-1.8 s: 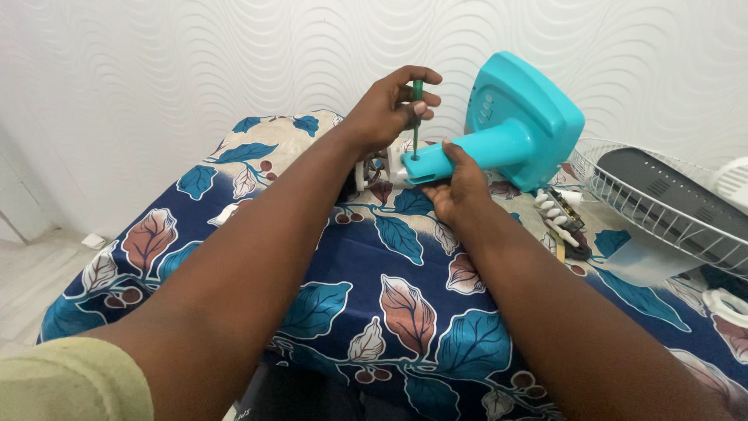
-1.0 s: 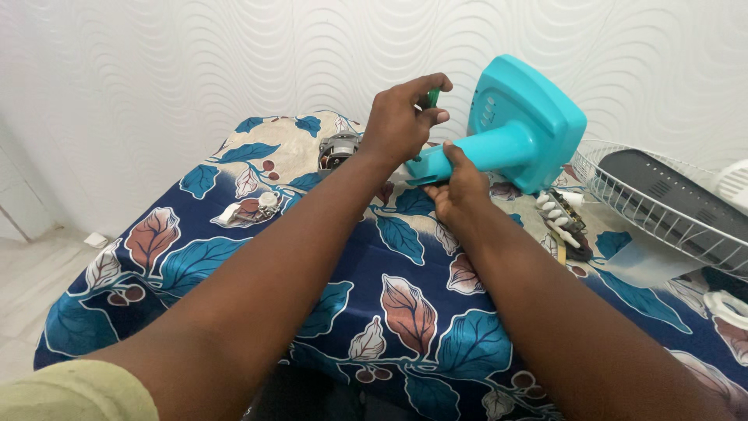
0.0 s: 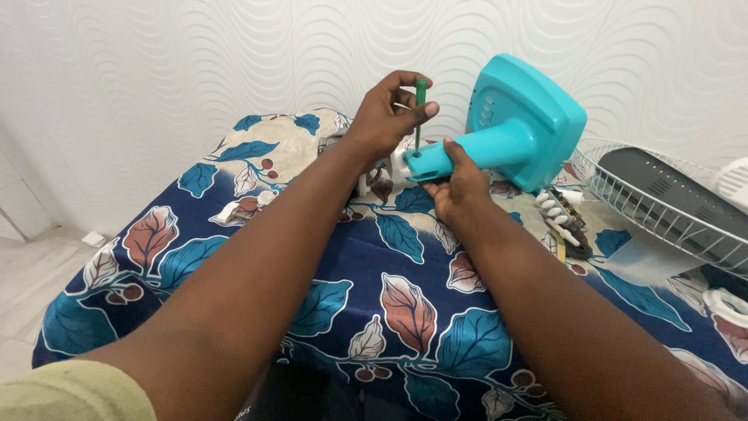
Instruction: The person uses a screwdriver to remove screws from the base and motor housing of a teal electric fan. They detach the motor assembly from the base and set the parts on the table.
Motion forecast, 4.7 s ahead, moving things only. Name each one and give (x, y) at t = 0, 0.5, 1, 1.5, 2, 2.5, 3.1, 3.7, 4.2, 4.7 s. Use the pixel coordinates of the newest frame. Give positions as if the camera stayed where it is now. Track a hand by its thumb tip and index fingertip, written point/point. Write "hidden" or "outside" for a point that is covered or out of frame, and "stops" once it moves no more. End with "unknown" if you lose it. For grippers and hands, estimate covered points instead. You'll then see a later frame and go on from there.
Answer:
left hand: (437, 110)/(427, 90) (431, 98)/(437, 99) (442, 112)/(427, 116) (434, 118)/(431, 109) (440, 119)/(431, 119) (443, 125)/(429, 121) (439, 124)/(425, 119) (435, 107)/(427, 123) (433, 102)/(426, 120) (428, 104)/(417, 119)

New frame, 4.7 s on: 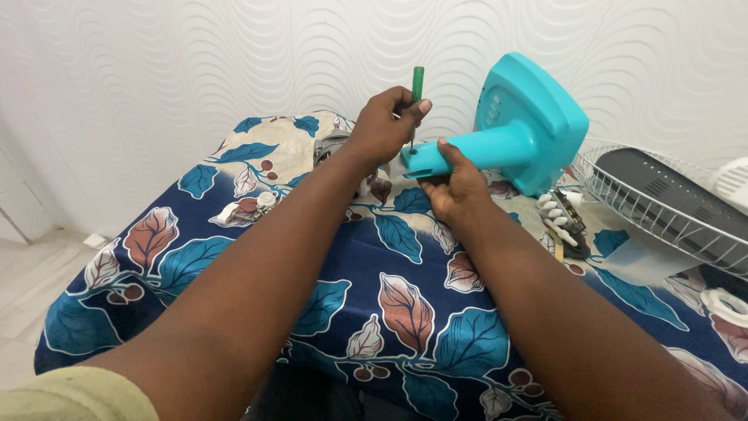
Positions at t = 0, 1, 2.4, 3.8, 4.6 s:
left hand: (429, 103)/(418, 118) (432, 99)/(429, 113) (441, 117)/(412, 119) (434, 111)/(423, 120) (423, 89)/(422, 105)
right hand: (444, 142)/(442, 146) (443, 141)/(441, 147) (443, 143)/(441, 150) (443, 142)/(443, 149) (467, 136)/(461, 146)

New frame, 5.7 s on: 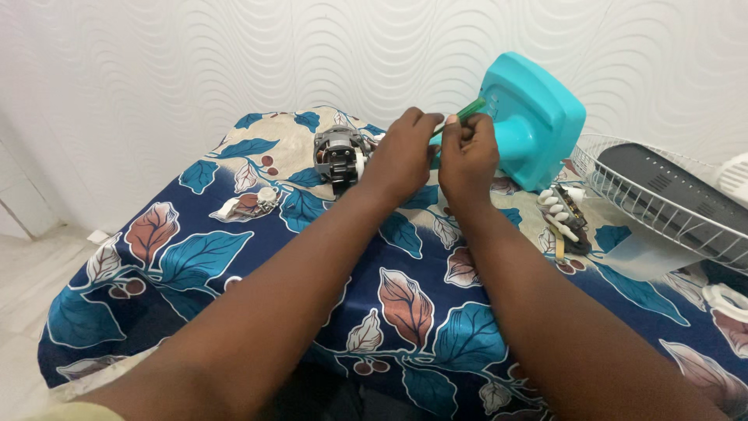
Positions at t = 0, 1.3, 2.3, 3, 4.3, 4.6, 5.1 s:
green-handled screwdriver: (458, 118) (454, 121) (436, 129) stops
left hand: (434, 150)/(441, 118) (400, 143)/(425, 153) (401, 145)/(410, 148) (399, 143)/(413, 148) (403, 136)/(430, 146) (405, 129)/(433, 151) (408, 140)/(422, 148)
right hand: (450, 117)/(455, 125) (443, 117)/(457, 121) (422, 128)/(439, 127) (439, 121)/(455, 93) (436, 119)/(450, 93) (439, 116)/(453, 90) (432, 119)/(448, 87)

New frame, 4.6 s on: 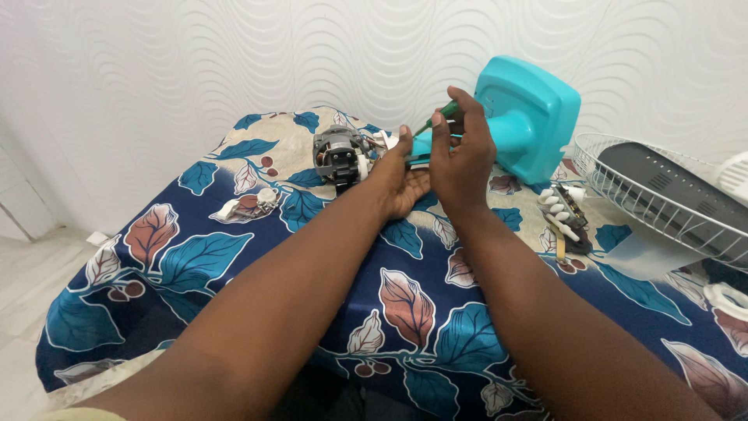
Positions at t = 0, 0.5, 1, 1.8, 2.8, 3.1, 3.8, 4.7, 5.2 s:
green-handled screwdriver: (437, 120) (434, 123) (432, 123) (425, 124) (410, 187) (419, 188) (423, 188) (412, 180) (450, 117)
left hand: (403, 129)/(431, 150) (406, 139)/(421, 148) (405, 143)/(419, 146) (406, 140)/(420, 146) (408, 144)/(423, 148) (402, 142)/(419, 150) (401, 140)/(411, 145) (405, 143)/(414, 151) (403, 134)/(425, 151)
right hand: (437, 115)/(451, 90) (430, 119)/(446, 86) (433, 118)/(443, 85) (422, 121)/(428, 95) (418, 141)/(419, 117) (420, 152)/(427, 152) (416, 187)/(421, 184) (420, 179)/(416, 161) (439, 127)/(437, 127)

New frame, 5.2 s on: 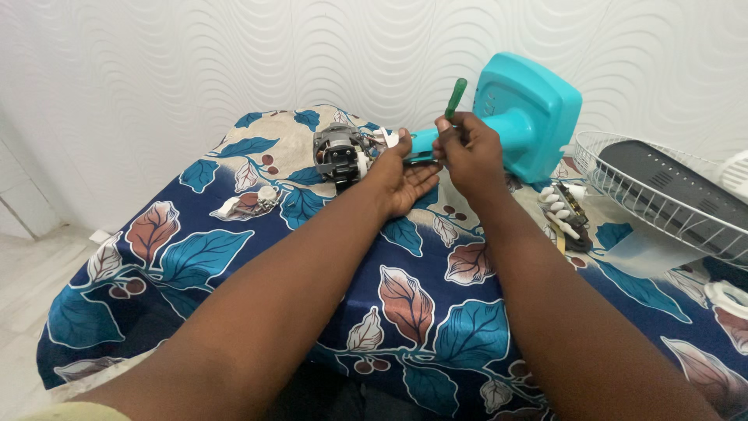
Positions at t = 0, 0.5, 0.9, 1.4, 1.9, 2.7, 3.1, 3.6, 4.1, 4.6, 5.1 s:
green-handled screwdriver: (450, 113) (452, 123) (434, 129) (432, 137) (433, 128) (425, 120) (428, 119) stops
left hand: (403, 131)/(425, 148) (408, 141)/(417, 147) stops
right hand: (439, 124)/(438, 124) (436, 127)/(444, 121) (420, 135)/(427, 130) (416, 124)/(422, 134) (418, 117)/(436, 104) (426, 115)/(429, 89) (427, 118)/(435, 94) (422, 115)/(442, 92) (428, 116)/(433, 84) (423, 115)/(431, 92) (430, 115)/(437, 84)

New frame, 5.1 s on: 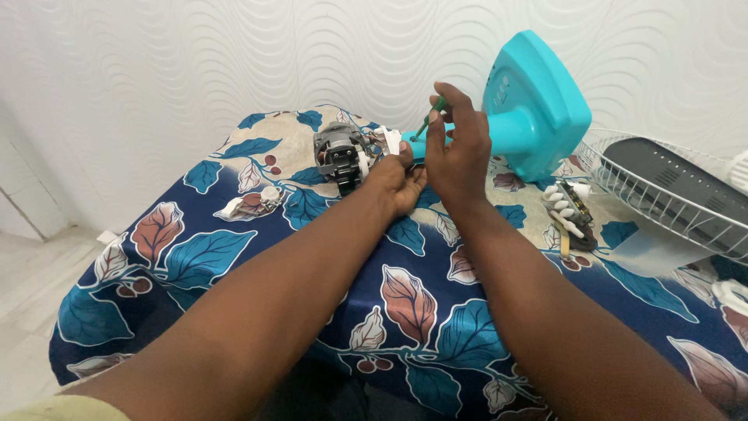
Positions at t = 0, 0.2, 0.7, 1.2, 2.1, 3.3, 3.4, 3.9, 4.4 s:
green-handled screwdriver: (431, 117) (433, 118) (433, 116) (469, 111) (457, 128) (430, 143) (428, 143) (433, 142) (452, 121)
left hand: (409, 141)/(416, 143) (408, 142)/(415, 145) (407, 142)/(418, 144) (403, 140)/(415, 146) (404, 134)/(428, 144) (407, 133)/(425, 141) (407, 138)/(423, 142) (412, 139)/(429, 145) (417, 139)/(436, 148)
right hand: (431, 115)/(438, 84) (431, 115)/(438, 87) (437, 116)/(439, 86) (461, 113)/(480, 87) (447, 130)/(457, 113) (418, 140)/(424, 127) (418, 140)/(419, 125) (424, 143)/(423, 137) (449, 112)/(457, 116)

